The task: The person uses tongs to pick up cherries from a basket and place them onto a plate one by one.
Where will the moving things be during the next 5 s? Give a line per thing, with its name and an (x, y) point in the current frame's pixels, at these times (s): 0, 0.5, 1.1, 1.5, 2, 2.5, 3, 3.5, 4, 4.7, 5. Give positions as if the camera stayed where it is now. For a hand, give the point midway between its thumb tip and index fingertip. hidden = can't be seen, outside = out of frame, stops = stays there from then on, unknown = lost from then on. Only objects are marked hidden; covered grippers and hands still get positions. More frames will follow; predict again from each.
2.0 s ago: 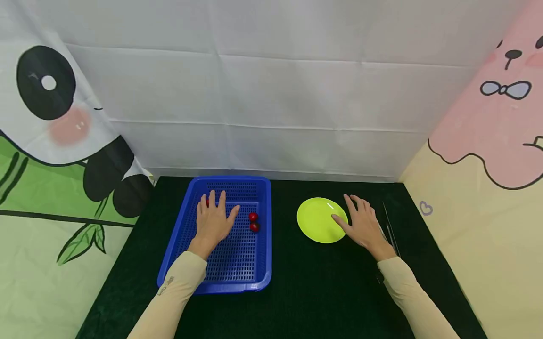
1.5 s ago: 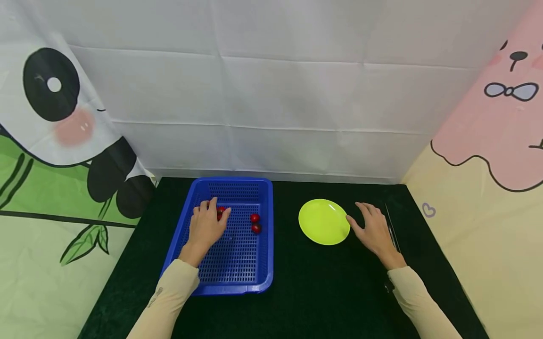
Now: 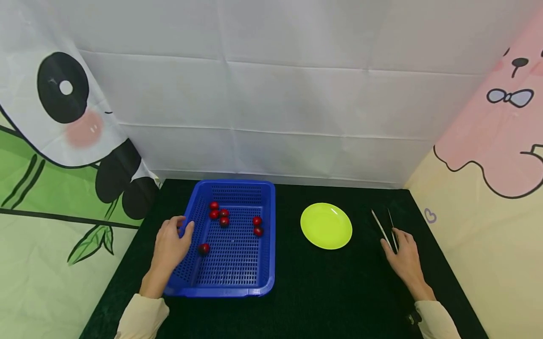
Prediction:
metal tongs: (389, 234) (389, 234) (389, 234) (389, 234) (389, 234) (390, 234) (385, 226) (379, 219) (367, 213) (351, 206) (343, 201)
left hand: (181, 220) (169, 229) (168, 236) (169, 240) stops
right hand: (379, 233) (386, 240) (384, 245) (381, 243) (380, 239) (382, 236) (379, 229) (374, 223) (364, 216) (347, 209) (340, 205)

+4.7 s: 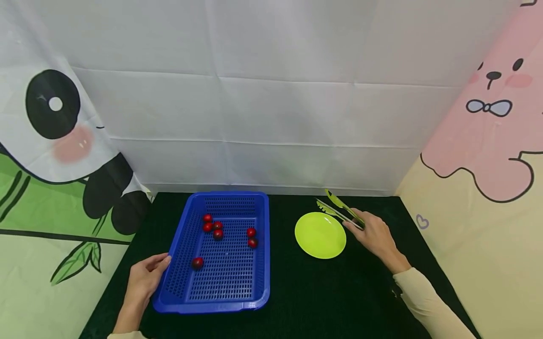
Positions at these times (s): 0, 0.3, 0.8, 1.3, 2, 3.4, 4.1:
metal tongs: (342, 212) (334, 206) (319, 204) (298, 203) (274, 211) (261, 234) (256, 239)
right hand: (340, 216) (332, 212) (318, 208) (300, 208) (275, 215) (256, 233) (254, 234)

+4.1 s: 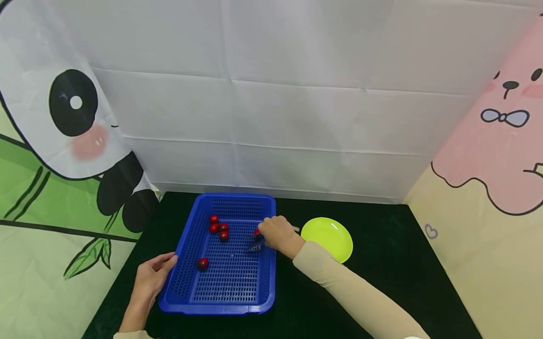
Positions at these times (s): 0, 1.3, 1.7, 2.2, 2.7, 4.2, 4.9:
metal tongs: (261, 242) (266, 238) (266, 233) (270, 227) (279, 223) (325, 231) (329, 241)
red cherry: hidden (252, 237) (251, 230) (253, 220) (261, 214) (310, 220) (317, 232)
right hand: (259, 237) (260, 239) (263, 235) (269, 232) (278, 231) (322, 239) (327, 249)

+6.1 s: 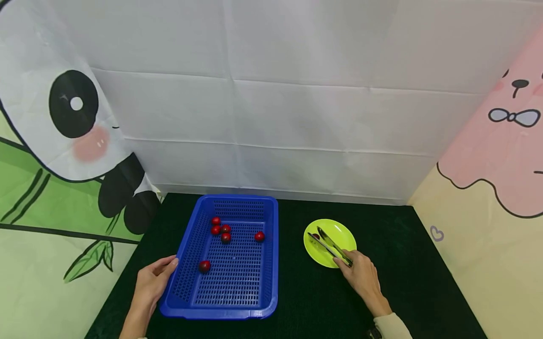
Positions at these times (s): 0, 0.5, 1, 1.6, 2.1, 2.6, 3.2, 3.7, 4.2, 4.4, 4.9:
metal tongs: (330, 246) (329, 243) (325, 233) (312, 223) (297, 217) (284, 220) (274, 224) (269, 227) (264, 232) (263, 234) (260, 237)
right hand: (329, 254) (328, 250) (323, 241) (311, 230) (299, 226) (284, 227) (273, 227) (266, 230) (260, 234) stops

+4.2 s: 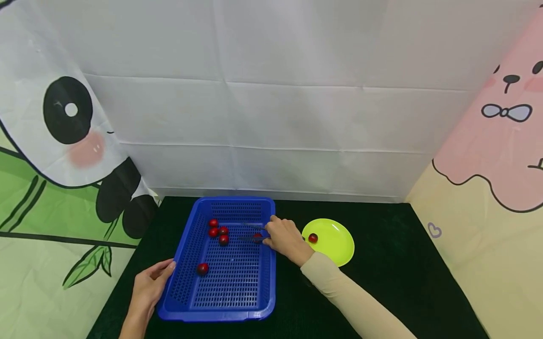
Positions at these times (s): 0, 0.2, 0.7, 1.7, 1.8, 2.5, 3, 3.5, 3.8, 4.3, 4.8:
metal tongs: (261, 233) (260, 235) (258, 238) (259, 236) (259, 235) (263, 230) (265, 226) (274, 223) (284, 220) (299, 221) (315, 229)
red cherry: (257, 237) (257, 237) (257, 236) (256, 234) (255, 234) (249, 228) (251, 221) (258, 215) (267, 212) (282, 212) (298, 215)
right hand: (257, 235) (255, 236) (256, 233) (255, 235) (255, 236) (257, 233) (262, 230) (273, 229) (282, 228) (296, 231) (311, 236)

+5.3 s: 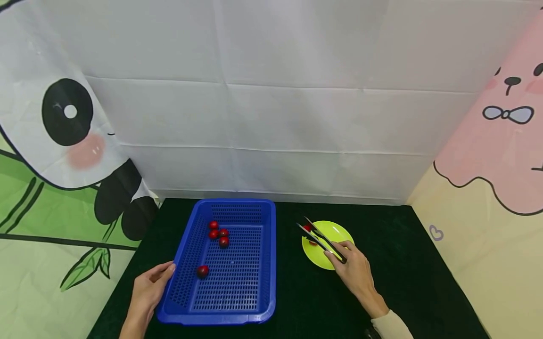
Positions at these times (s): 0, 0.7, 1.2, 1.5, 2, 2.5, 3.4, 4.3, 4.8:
metal tongs: (322, 240) (332, 253) (336, 258) (336, 259) (336, 259) (336, 259) (334, 249) (325, 233) (312, 225)
red cherry: (306, 229) (318, 242) (323, 247) (320, 247) stops
right hand: (320, 248) (330, 261) (334, 265) (334, 266) (334, 267) (334, 267) (334, 257) (323, 240) (311, 232)

